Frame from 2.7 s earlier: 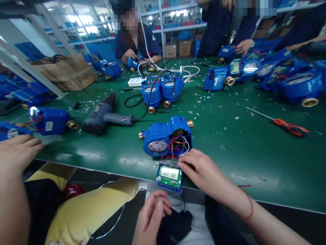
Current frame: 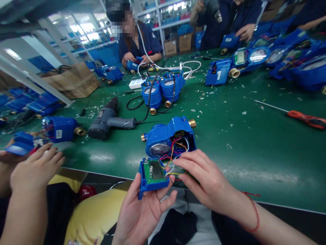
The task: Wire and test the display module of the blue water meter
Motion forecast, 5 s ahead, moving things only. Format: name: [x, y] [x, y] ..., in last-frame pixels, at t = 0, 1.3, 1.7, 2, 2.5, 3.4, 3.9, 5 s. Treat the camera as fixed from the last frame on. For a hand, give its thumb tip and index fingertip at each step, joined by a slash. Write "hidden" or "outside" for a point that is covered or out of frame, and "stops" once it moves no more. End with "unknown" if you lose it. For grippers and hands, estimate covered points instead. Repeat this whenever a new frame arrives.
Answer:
blue display module with LCD circuit board: [154, 176] [158, 180] [162, 184] [165, 183] [161, 178] stops
left hand: [144, 173]/[162, 167] [154, 179]/[155, 164] [164, 188]/[165, 172] [168, 186]/[168, 170] [157, 180]/[161, 167] [157, 182]/[162, 170] [156, 182]/[158, 169] [156, 181]/[158, 168]
right hand: [182, 177]/[175, 165] [192, 177]/[185, 179] [178, 175]/[182, 184] [184, 171]/[184, 175] [199, 157]/[192, 156] [183, 170]/[186, 178] [193, 156]/[194, 154] [191, 151]/[194, 158]

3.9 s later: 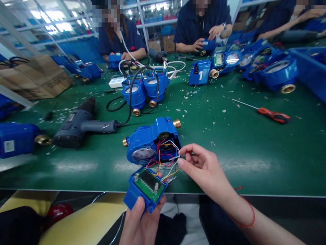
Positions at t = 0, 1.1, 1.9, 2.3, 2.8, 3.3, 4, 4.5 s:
blue display module with LCD circuit board: [146, 189] [146, 187] [160, 189] [160, 189] [160, 189] [157, 188] [151, 199] [137, 193]
left hand: [139, 193]/[143, 176] [139, 191]/[142, 175] [149, 176]/[154, 167] [164, 153]/[168, 162] [138, 185]/[135, 179] [148, 197]/[155, 204] [149, 213]/[149, 221] [143, 201]/[138, 191]
right hand: [178, 159]/[179, 156] [176, 154]/[179, 161] [168, 156]/[172, 163] [169, 160]/[171, 166] [187, 164]/[185, 167] [172, 184]/[175, 191] [170, 187]/[169, 182] [158, 198]/[156, 200]

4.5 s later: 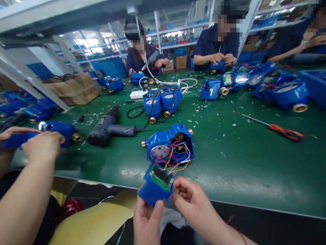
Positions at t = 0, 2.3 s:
left hand: [158, 197]/[153, 189] [46, 164]/[60, 154]
right hand: [172, 196]/[170, 197] [103, 133]/[97, 135]

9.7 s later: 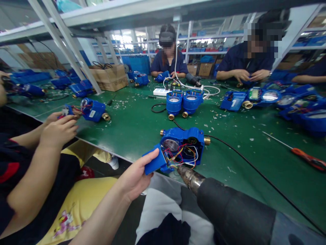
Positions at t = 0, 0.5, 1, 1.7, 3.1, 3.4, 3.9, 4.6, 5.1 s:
blue display module with LCD circuit board: [157, 160] [156, 165] [168, 176] [170, 176] [182, 178] [184, 178] [184, 182] stops
gray heat gun: hidden hidden [156, 112] [144, 125] stops
left hand: [160, 150]/[164, 149] [161, 155]/[166, 154] [165, 168]/[164, 162] [164, 168]/[166, 161] [178, 174]/[187, 171] [193, 178]/[189, 172] [193, 172]/[191, 174] stops

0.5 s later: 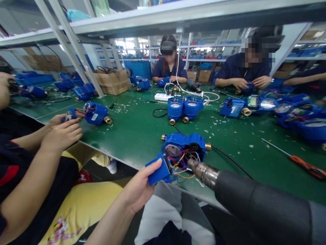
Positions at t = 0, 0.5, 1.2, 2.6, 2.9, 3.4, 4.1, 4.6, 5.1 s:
blue display module with LCD circuit board: [158, 170] [169, 182] [172, 182] [183, 184] [185, 184] [186, 188] [184, 188] stops
gray heat gun: hidden [158, 117] [145, 130] stops
left hand: [163, 160]/[168, 159] [167, 174]/[165, 168] [165, 173]/[167, 167] [180, 180]/[189, 177] [195, 184]/[190, 178] [194, 178]/[193, 180] [191, 177]/[188, 181] stops

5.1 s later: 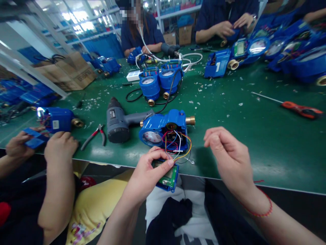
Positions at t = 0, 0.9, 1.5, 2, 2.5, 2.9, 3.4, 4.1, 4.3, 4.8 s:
left hand: [174, 160]/[172, 166] [172, 160]/[172, 166] [174, 161]/[173, 166] [173, 162]/[173, 166] [174, 159]/[171, 165] [172, 160]/[170, 166] [173, 160]/[173, 165] [173, 160]/[172, 166] [173, 160]/[170, 166] [173, 161]/[176, 160]
right hand: [211, 136]/[208, 148] [176, 159]/[177, 162] [176, 159]/[176, 162] [173, 159]/[175, 161] [177, 154]/[177, 158] [175, 159]/[175, 159] [173, 161]/[175, 160] [177, 154]/[180, 155] [189, 147]/[188, 153] [181, 160]/[177, 159]

